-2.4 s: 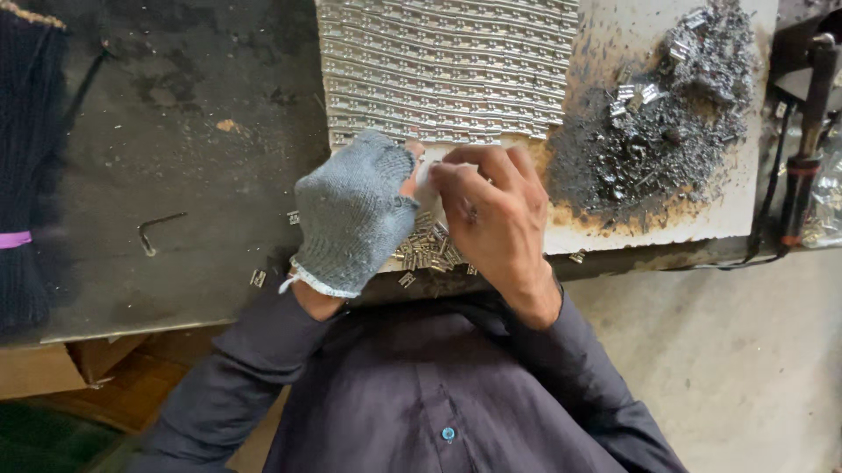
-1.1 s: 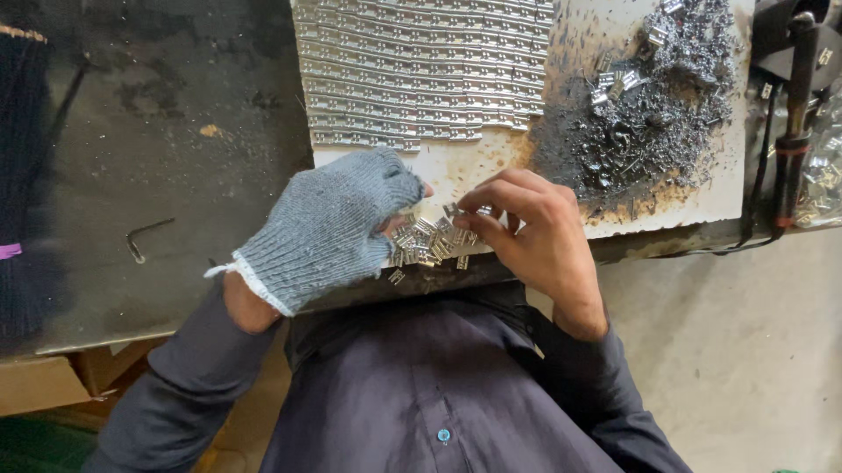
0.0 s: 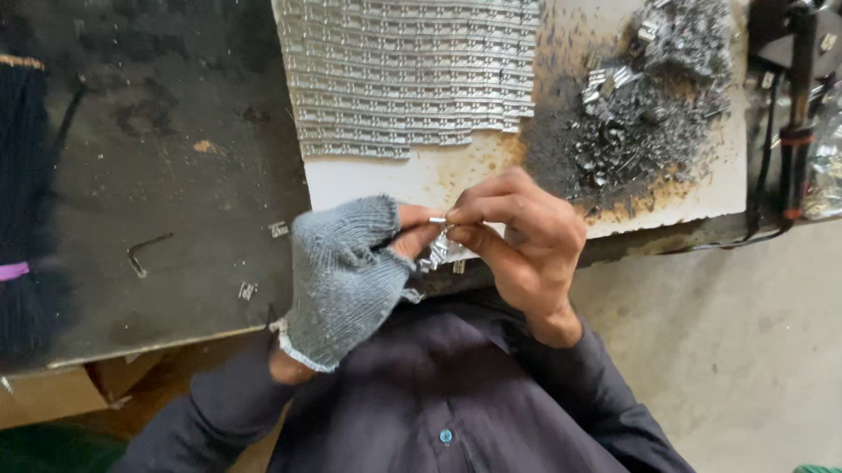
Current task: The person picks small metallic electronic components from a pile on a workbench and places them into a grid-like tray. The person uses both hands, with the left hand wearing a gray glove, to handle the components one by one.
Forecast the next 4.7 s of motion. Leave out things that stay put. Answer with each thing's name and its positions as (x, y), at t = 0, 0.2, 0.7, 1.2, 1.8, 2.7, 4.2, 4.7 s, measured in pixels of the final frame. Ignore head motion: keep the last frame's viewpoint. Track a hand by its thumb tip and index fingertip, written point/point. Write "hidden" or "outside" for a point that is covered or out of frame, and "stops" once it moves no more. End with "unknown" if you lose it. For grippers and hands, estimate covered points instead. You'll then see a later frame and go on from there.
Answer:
small silver metal clip: (437, 219) (427, 206) (418, 180) (415, 160) (417, 151) (417, 151) hidden hidden
small silver metal clip: hidden hidden hidden hidden (469, 209) (470, 184) hidden hidden
left hand: (432, 219)/(431, 206) (409, 200)/(414, 195) (419, 200)/(414, 191) (413, 171)/(411, 156) (373, 228)/(381, 216) (414, 215)/(425, 194) (415, 225)/(422, 201) (317, 196)/(309, 182)
right hand: (445, 221)/(459, 204) (458, 226)/(463, 214) (463, 189)/(453, 177) (443, 169)/(446, 125) (486, 219)/(478, 200) (475, 194)/(471, 178) (480, 211)/(472, 189) (375, 200)/(362, 181)

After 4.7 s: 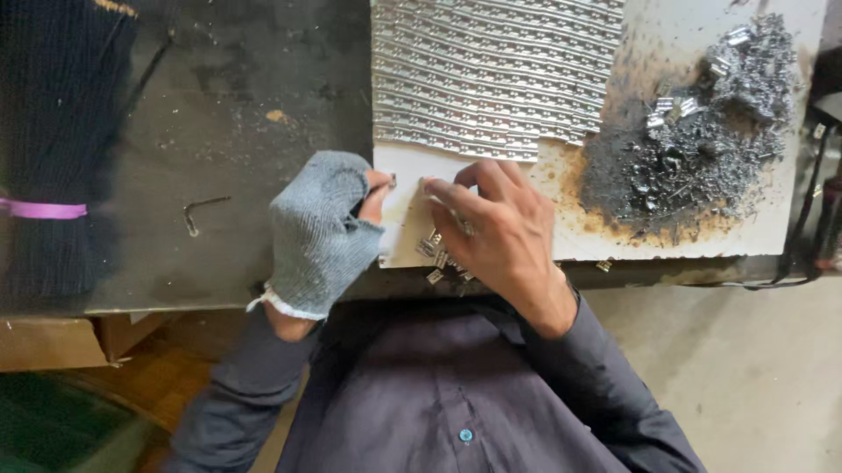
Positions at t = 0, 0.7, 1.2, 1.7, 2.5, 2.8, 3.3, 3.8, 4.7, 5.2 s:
small silver metal clip: (392, 180) (377, 149) (382, 148) (382, 148) hidden hidden hidden hidden hidden hidden
left hand: (384, 190)/(380, 175) (379, 159)/(366, 138) (423, 248)/(425, 223) (405, 218)/(419, 186) (411, 178)/(413, 158) (406, 173)/(410, 145) (405, 259)/(409, 243) (430, 221)/(437, 200) (454, 175)/(448, 164) (448, 226)/(452, 207)
right hand: (436, 202)/(427, 182) (409, 163)/(407, 154) (468, 224)/(458, 210) (465, 221)/(449, 203) (444, 192)/(442, 174) (447, 190)/(440, 166) (464, 250)/(461, 229) (481, 195)/(478, 177) (477, 181)/(474, 161) (487, 212)/(489, 198)

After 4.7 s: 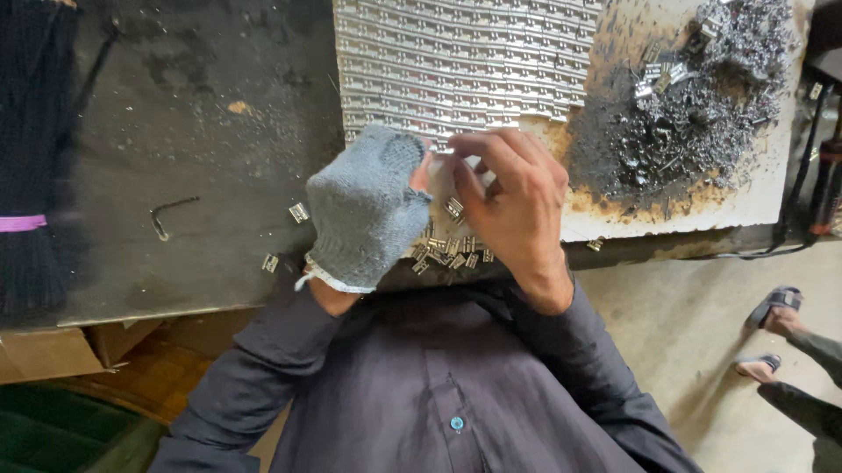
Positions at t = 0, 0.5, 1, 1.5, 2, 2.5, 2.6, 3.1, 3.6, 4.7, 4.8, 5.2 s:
small silver metal clip: hidden hidden hidden hidden hidden hidden hidden (484, 225) (532, 280) (495, 159) (499, 156) hidden
left hand: (435, 155)/(428, 144) (432, 210)/(435, 190) (438, 208)/(439, 190) (464, 183)/(468, 159) (464, 163)/(461, 147) (440, 258)/(433, 234) (438, 257)/(431, 234) (477, 233)/(473, 230) (525, 270)/(526, 259) (484, 183)/(495, 151) (483, 172)/(490, 147) (452, 235)/(460, 221)
right hand: (459, 161)/(456, 140) (471, 193)/(473, 178) (487, 183)/(476, 160) (500, 171)/(493, 148) (496, 163)/(491, 144) (507, 195)/(519, 190) (507, 188)/(522, 180) (479, 244)/(493, 230) (538, 196)/(551, 186) (512, 167)/(522, 138) (511, 164)/(524, 126) (516, 207)/(500, 192)

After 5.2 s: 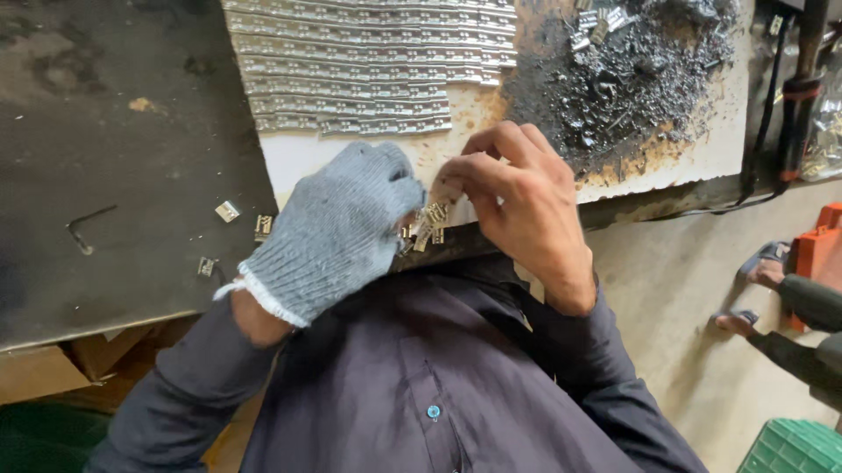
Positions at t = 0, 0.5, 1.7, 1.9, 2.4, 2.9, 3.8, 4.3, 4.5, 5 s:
left hand: (402, 220)/(408, 205) (381, 181)/(361, 170) (265, 156)/(239, 141) (324, 211)/(315, 192) (347, 220)/(344, 200) (313, 178)/(316, 150) (357, 220)/(365, 202) (334, 274)/(338, 245) (354, 273)/(354, 245) (381, 268)/(373, 238)
right hand: (468, 183)/(448, 170) (441, 185)/(426, 172) (331, 156)/(323, 130) (437, 213)/(426, 192) (405, 200)/(395, 191) (369, 167)/(343, 149) (451, 231)/(444, 211) (410, 260)/(402, 235) (409, 258)/(396, 229) (404, 254)/(389, 235)

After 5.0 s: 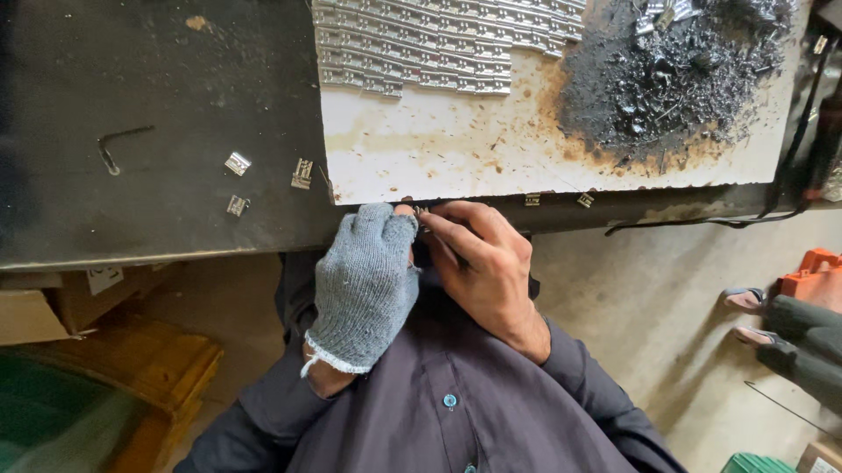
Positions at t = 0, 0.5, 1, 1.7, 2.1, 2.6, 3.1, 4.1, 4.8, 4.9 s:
bunch of small metal clips: (420, 214) (426, 210) (494, 174) hidden hidden hidden (491, 185) stops
left hand: (408, 247)/(405, 214) (410, 237)/(414, 215) (472, 198)/(475, 175) (439, 166)/(398, 149) (416, 168)/(424, 121) (412, 133)/(406, 110) (418, 238)/(429, 217) (445, 164)/(456, 129) (454, 148)/(460, 126) (449, 134)/(459, 107)
right hand: (434, 236)/(424, 214) (435, 239)/(432, 214) (503, 184)/(510, 165) (463, 140)/(470, 116) (457, 139)/(443, 116) (463, 127)/(455, 103) (494, 136)/(501, 122) (500, 135)/(495, 123) (498, 146)/(490, 124) (493, 137)/(486, 112)

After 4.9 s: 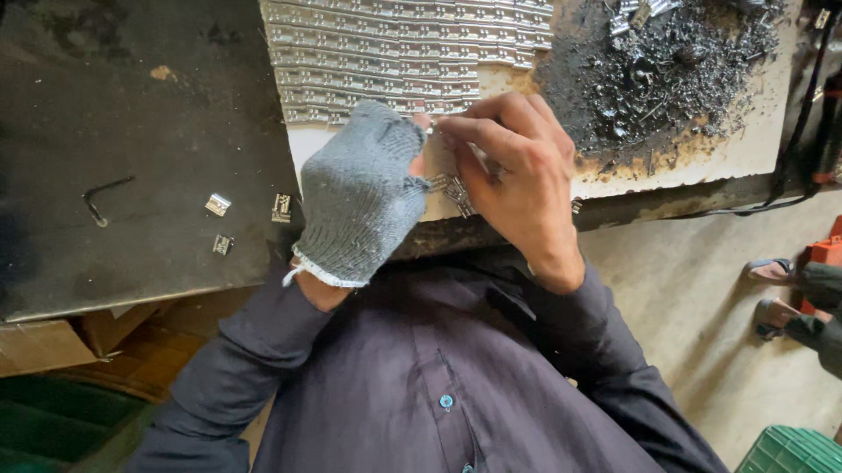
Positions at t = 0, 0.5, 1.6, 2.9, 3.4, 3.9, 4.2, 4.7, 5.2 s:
small silver metal clip: hidden hidden hidden hidden (318, 169) (284, 150) (291, 139) stops
small silver metal clip: hidden hidden hidden hidden hidden (480, 189) (480, 189) (492, 196) (408, 185)
left hand: (416, 144)/(422, 117) (422, 196)/(425, 175) (461, 166)/(463, 144) (421, 190)/(431, 174) (351, 183)/(330, 163) (316, 162)/(312, 137) (305, 145)/(281, 121) (239, 169)/(221, 148) (270, 206)/(272, 191)
right hand: (462, 143)/(450, 120) (483, 193)/(465, 174) (501, 152)/(493, 138) (493, 171)/(492, 155) (393, 180)/(374, 165) (369, 164)/(342, 141) (351, 148)/(348, 121) (495, 192)/(506, 177) (413, 192)/(412, 178)

